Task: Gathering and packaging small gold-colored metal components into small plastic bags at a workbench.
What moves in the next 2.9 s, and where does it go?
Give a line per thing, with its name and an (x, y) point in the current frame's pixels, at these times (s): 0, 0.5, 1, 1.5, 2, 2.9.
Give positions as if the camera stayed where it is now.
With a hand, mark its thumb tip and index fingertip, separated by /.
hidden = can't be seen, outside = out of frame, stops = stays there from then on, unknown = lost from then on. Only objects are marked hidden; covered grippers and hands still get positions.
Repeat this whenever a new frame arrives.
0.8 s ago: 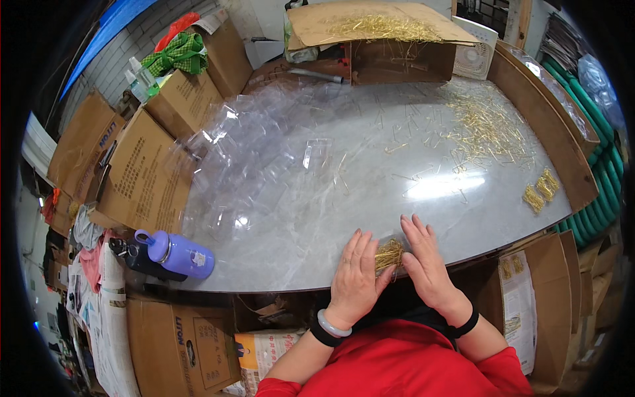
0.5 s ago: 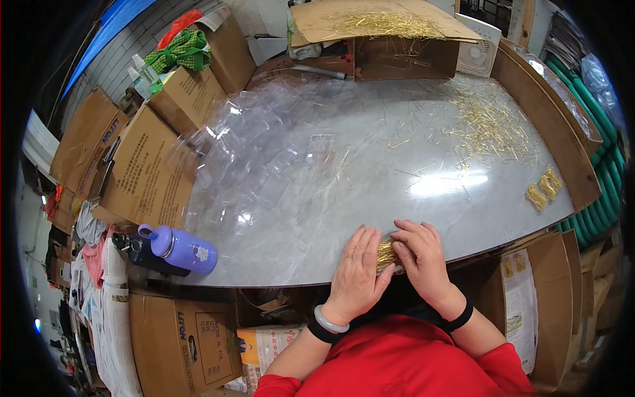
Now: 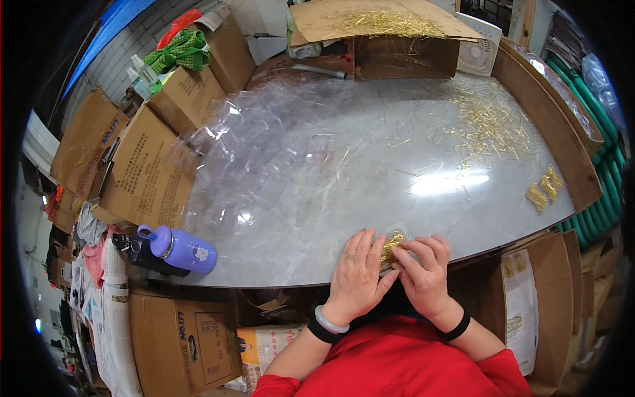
small clear plastic pack of gold pins: (391, 249) (391, 251) (384, 254) (390, 258) (394, 255) (503, 222)
left hand: (394, 269)/(381, 235) (390, 265)/(378, 235) (389, 279)/(359, 221) (375, 281)/(335, 219) (359, 259)/(333, 219) (363, 260)/(344, 226)
right hand: (398, 266)/(396, 250) (399, 271)/(404, 243) (386, 263)/(391, 237) (387, 261)/(387, 244) (380, 276)/(383, 242) (490, 228)/(509, 208)

